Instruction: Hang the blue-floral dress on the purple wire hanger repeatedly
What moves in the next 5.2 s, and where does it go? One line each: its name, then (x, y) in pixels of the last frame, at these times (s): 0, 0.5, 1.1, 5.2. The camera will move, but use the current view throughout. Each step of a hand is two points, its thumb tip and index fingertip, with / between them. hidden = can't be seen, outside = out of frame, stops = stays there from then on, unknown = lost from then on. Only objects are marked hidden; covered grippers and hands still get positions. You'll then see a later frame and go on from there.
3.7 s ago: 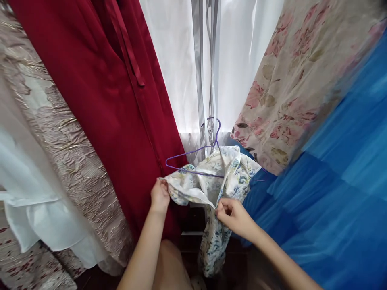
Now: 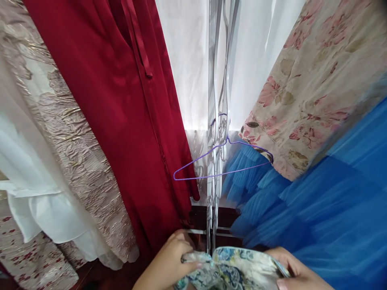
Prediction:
blue-floral dress: (233, 272) (220, 231) (202, 213) (201, 210)
left hand: (201, 268)/(191, 267) (166, 195)/(166, 197) (173, 152)/(179, 154) unknown
right hand: (278, 284)/(260, 270) (261, 198)/(257, 187) (241, 190)/(232, 187) (221, 243)/(225, 257)

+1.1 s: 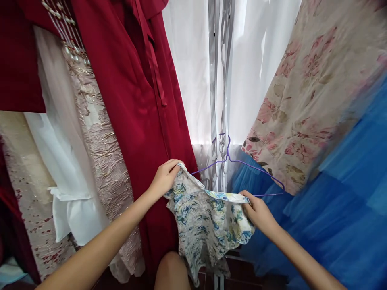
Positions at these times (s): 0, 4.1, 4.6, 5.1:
blue-floral dress: (206, 222) (206, 221) (207, 214) (210, 215)
right hand: (244, 203)/(236, 199) (225, 257)/(230, 272) (223, 256)/(225, 271) (220, 192)/(222, 203)

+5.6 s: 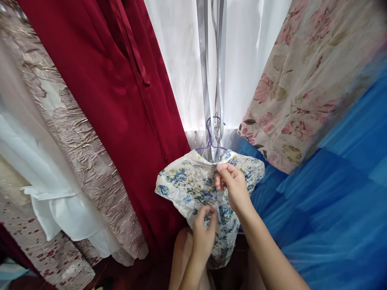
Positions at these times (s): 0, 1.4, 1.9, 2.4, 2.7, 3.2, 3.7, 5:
blue-floral dress: (210, 197) (215, 212) (215, 234) (229, 235) (229, 261) (247, 267) (251, 250) (219, 211)
left hand: (214, 215)/(215, 214) (182, 187)/(183, 189) (249, 248)/(256, 261) (199, 235)/(213, 238) (211, 231)/(223, 232) (235, 279)/(234, 243) (229, 289)/(227, 263) (168, 194)/(173, 193)
right hand: (218, 166)/(217, 172) (221, 222)/(223, 226) unknown

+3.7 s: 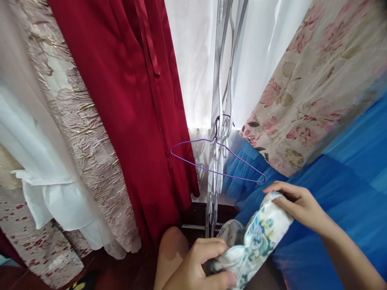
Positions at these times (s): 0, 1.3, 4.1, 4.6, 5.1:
blue-floral dress: (251, 246) (221, 207) (228, 211) (227, 213) (224, 211)
left hand: (229, 281)/(227, 257) (169, 188)/(174, 188) (186, 222)/(184, 216) (186, 234)/(185, 229) (188, 219)/(183, 209)
right hand: (274, 198)/(265, 193) (244, 161)/(247, 166) (302, 176)/(296, 177) (303, 166)/(293, 167) (293, 176)/(286, 177)

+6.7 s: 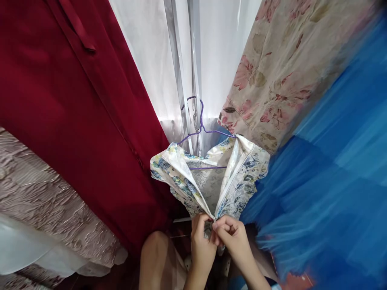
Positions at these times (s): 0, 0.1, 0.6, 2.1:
blue-floral dress: (209, 193) (209, 194) (199, 190) (203, 208)
left hand: (212, 227)/(212, 223) (211, 225)/(212, 225) (210, 232)/(212, 233) (198, 157)/(200, 159)
right hand: (214, 225)/(215, 233) (213, 220)/(214, 231) (203, 176)/(203, 184) (205, 170)/(208, 178)

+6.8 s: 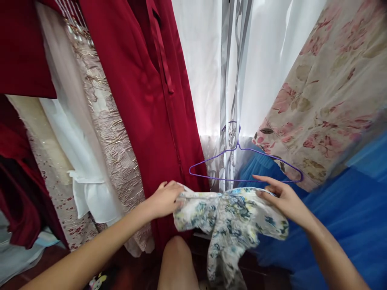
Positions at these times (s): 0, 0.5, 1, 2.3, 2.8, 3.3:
blue-floral dress: (230, 222) (221, 208) (220, 207) (237, 215) (241, 215) (242, 214)
left hand: (181, 201)/(187, 198) (190, 173)/(191, 176) (202, 165)/(203, 169) (197, 161)/(199, 159) (218, 154)/(219, 155) (201, 175)/(201, 163)
right hand: (258, 190)/(253, 177) (251, 186)/(248, 185) (248, 189)/(245, 192) (307, 195)/(310, 199) unknown

